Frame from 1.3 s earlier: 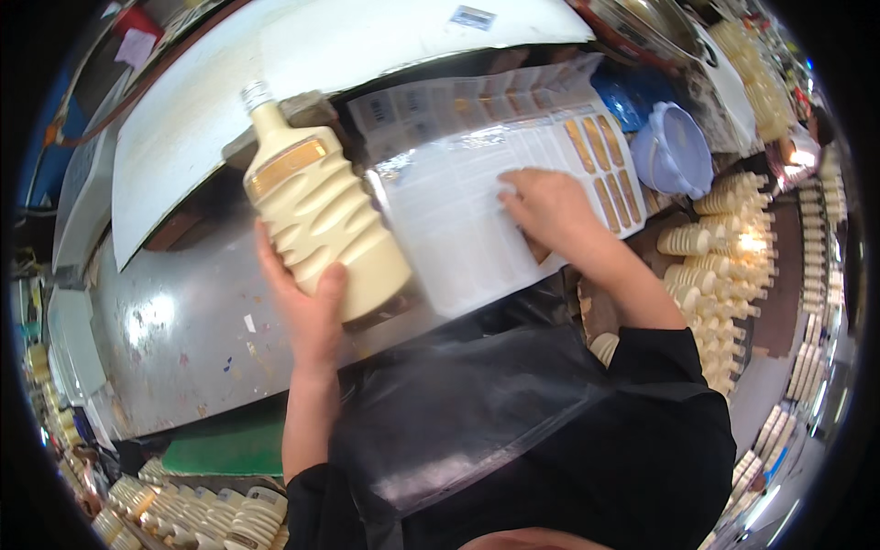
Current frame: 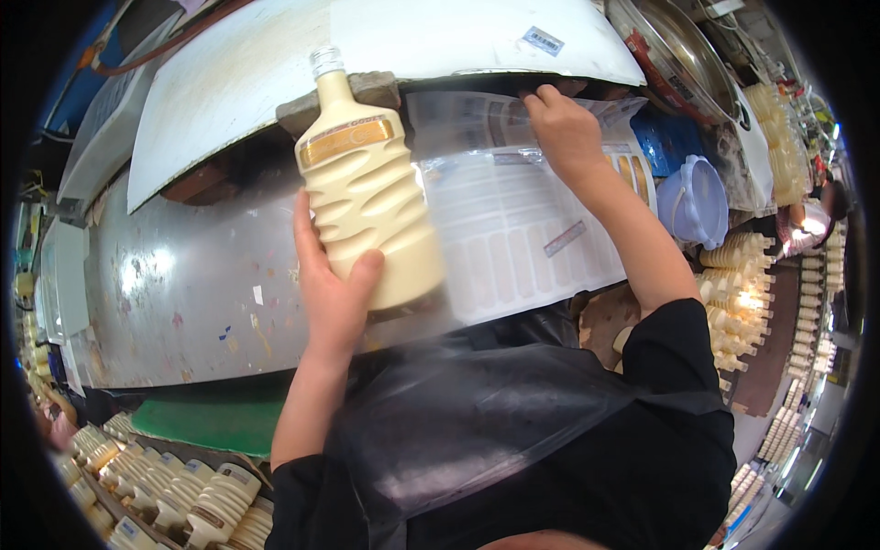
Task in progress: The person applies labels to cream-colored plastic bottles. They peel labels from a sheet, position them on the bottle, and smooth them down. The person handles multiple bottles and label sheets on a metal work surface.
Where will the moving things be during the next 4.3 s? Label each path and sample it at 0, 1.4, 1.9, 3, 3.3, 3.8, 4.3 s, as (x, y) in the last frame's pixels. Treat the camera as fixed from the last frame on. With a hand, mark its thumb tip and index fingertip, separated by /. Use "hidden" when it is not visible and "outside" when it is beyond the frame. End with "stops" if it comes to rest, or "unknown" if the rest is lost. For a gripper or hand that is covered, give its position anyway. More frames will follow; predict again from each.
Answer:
brown flat scraper: hidden (476, 315) (468, 311) (473, 310) (472, 318) (477, 310) (472, 296)
left hand: (373, 250)/(308, 191) (351, 257)/(325, 221) (359, 252)/(327, 217) (340, 253)/(328, 219) (348, 264)/(323, 228) (357, 256)/(323, 224) (383, 253)/(327, 215)
right hand: (538, 111)/(533, 105) (433, 244)/(442, 248) (409, 258)/(427, 226) (425, 242)/(422, 211) (428, 247)/(419, 212) (421, 248)/(421, 212) (402, 244)/(427, 186)

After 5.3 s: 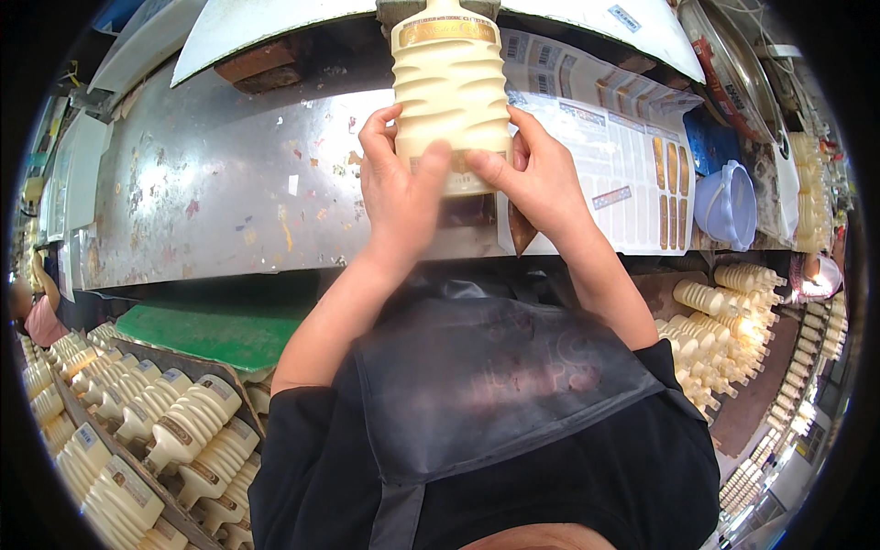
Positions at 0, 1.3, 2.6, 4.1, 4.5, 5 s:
brown flat scraper: (520, 224) (545, 221) (542, 237) (538, 177) (518, 191) (516, 194)
clear label with crest: (459, 161) (494, 153) (455, 158) (457, 156) (456, 158) (478, 161)
left hand: (441, 144)/(396, 111) (475, 189)/(421, 121) (431, 185)/(388, 127) (412, 147)/(400, 128) (445, 192)/(401, 135) (472, 188)/(424, 134)
right hand: (472, 160)/(497, 116) (530, 138)/(500, 150) (520, 165)/(501, 139) (554, 129)/(524, 124) (526, 173)/(533, 155) (523, 174)/(528, 153)

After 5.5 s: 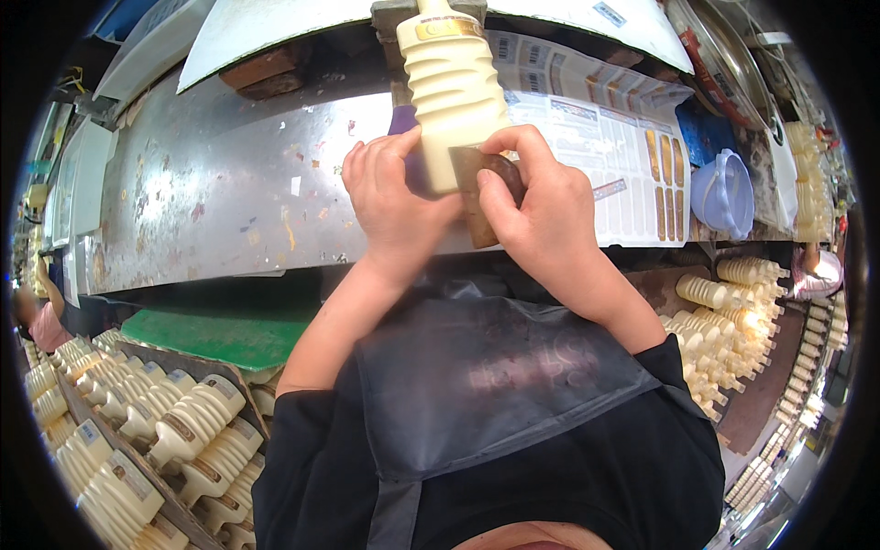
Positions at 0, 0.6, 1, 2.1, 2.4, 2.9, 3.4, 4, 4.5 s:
brown flat scraper: (478, 192) (518, 182) (509, 176) (460, 158) (458, 157) (494, 179) (473, 191) (511, 169) (510, 146)
clear label with crest: (462, 155) (451, 154) (447, 155) (479, 144) (469, 150) (454, 159) (429, 163) (448, 149) (453, 149)
left hand: (462, 183)/(421, 131) (442, 175)/(381, 121) (402, 153)/(386, 121) (453, 180)/(405, 125) (453, 178)/(407, 125) (455, 186)/(408, 129) (448, 186)/(386, 118) (448, 180)/(391, 119) (446, 178)/(394, 119)
right hand: (491, 173)/(497, 151) (528, 160)/(534, 145) (516, 157)/(518, 141) (495, 191)/(484, 181) (492, 191)/(475, 163) (507, 157)/(516, 138) (490, 169)/(493, 149) (524, 147)/(529, 137) (508, 162)/(523, 146)

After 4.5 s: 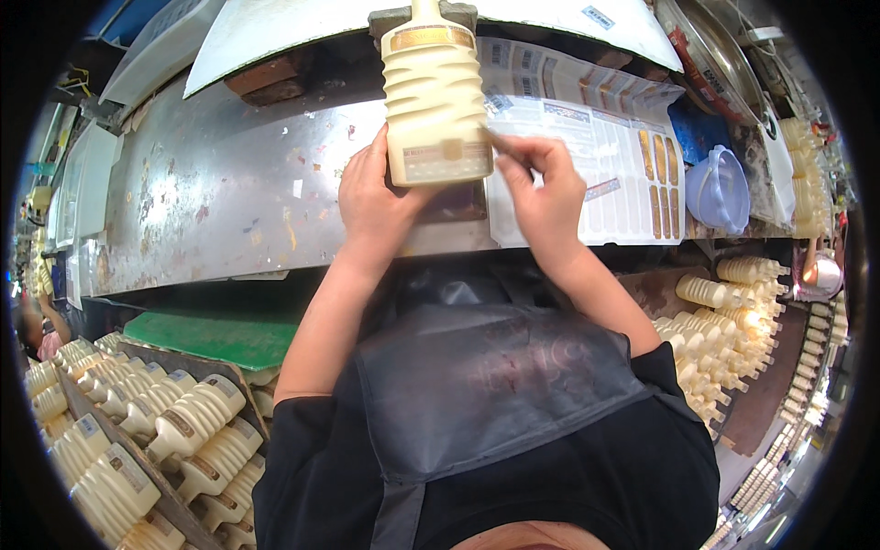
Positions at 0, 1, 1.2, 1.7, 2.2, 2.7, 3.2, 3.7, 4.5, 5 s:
cream ribbed bottle: (435, 94) (436, 97) (439, 96) (437, 105) (431, 105) (426, 122) (424, 125) (433, 113) (451, 109) (428, 118)
brown flat scraper: (503, 147) (509, 175) (514, 174) (501, 90) (494, 75) (498, 183) (511, 180) (516, 124) (524, 108) (507, 116)
clear label with crest: (448, 151) (458, 157) (461, 158) (456, 167) (445, 183) (455, 211) (455, 214) (454, 201) (485, 182) (443, 197)
left hand: (442, 180)/(392, 123) (440, 182)/(398, 129) (437, 183)/(396, 130) (411, 49)/(399, 42) (370, 46)/(389, 36) (331, 77)/(383, 42) (336, 97)/(389, 55) (308, 61)/(397, 41) (348, 43)/(414, 42) (364, 75)/(397, 56)
right hand: (502, 162)/(515, 147) (505, 156)/(509, 143) (518, 147)/(518, 142) (504, 68)/(514, 58) (505, 51)/(502, 45) (461, 110)/(449, 68) (476, 90)/(447, 73) (490, 56)/(459, 68) (485, 52)/(467, 75) (471, 55)/(451, 64)

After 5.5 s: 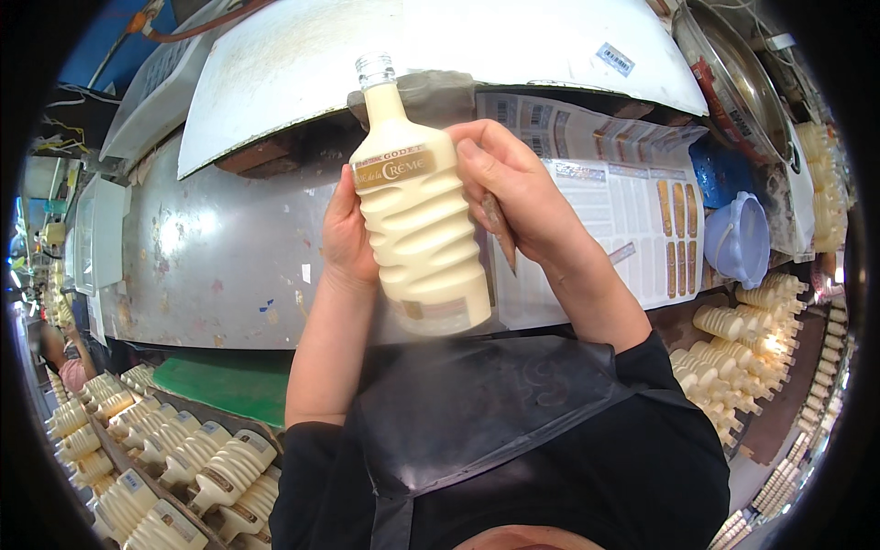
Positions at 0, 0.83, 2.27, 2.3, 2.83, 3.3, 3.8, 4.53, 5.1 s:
cream ribbed bottle: (418, 217) (433, 211) (413, 249) (413, 251) (413, 323) (320, 467) outside outside hidden
brown flat scraper: (499, 230) (521, 217) (498, 205) (480, 219) (555, 320) (533, 184) (388, 173) (407, 179) (575, 312)
clear label with crest: (424, 309) (452, 305) (464, 330) (466, 326) (375, 460) (303, 547) outside hidden hidden
left hand: (340, 169)/(391, 143) (358, 160)/(395, 126) (353, 156)/(380, 141) (348, 155)/(374, 141) (406, 312)/(362, 253) (386, 472)/(330, 492) unknown
right hand: (457, 148)/(440, 146) (481, 134)/(461, 139) (505, 180)/(481, 166) (486, 208)/(471, 188) (520, 315)/(519, 297) (546, 179)/(539, 136) (385, 156)/(365, 134) (394, 167)/(378, 138) (568, 265)/(545, 270)

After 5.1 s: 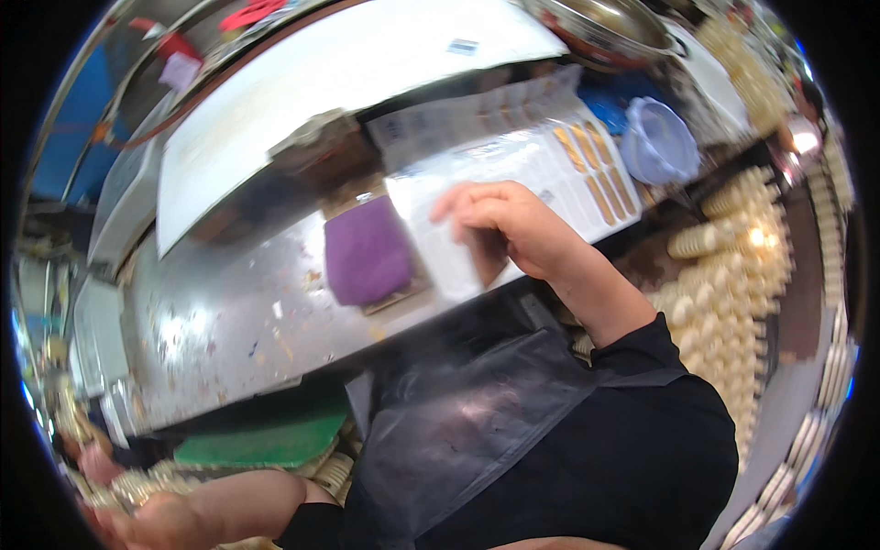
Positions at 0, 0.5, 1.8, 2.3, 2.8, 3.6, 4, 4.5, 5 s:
cream ribbed bottle: hidden (673, 308) (383, 191) (348, 201) (343, 206) (345, 199) stops
brown flat scraper: (484, 252) hidden (483, 234) (424, 254) (532, 274) hidden hidden (574, 285) (440, 229)
gold label strip: (600, 201) (600, 201) (600, 201) (600, 201) (600, 201) (596, 196) (594, 210) (527, 215) (342, 166)
left hand: (80, 471)/(65, 452) (216, 194)/(218, 180) (383, 195)/(354, 160) (356, 215)/(300, 181) (351, 227)/(293, 200) (421, 267)/(418, 243) (436, 276)/(445, 268) (477, 246)/(473, 217) (330, 169)/(329, 160)
right hand: (458, 214)/(443, 226) (711, 290)/(723, 293) (410, 175)/(411, 137) (366, 203)/(373, 175) (502, 225)/(498, 217) (606, 221)/(604, 207) (601, 247)/(597, 225) (544, 232)/(530, 227) (376, 169)/(369, 162)

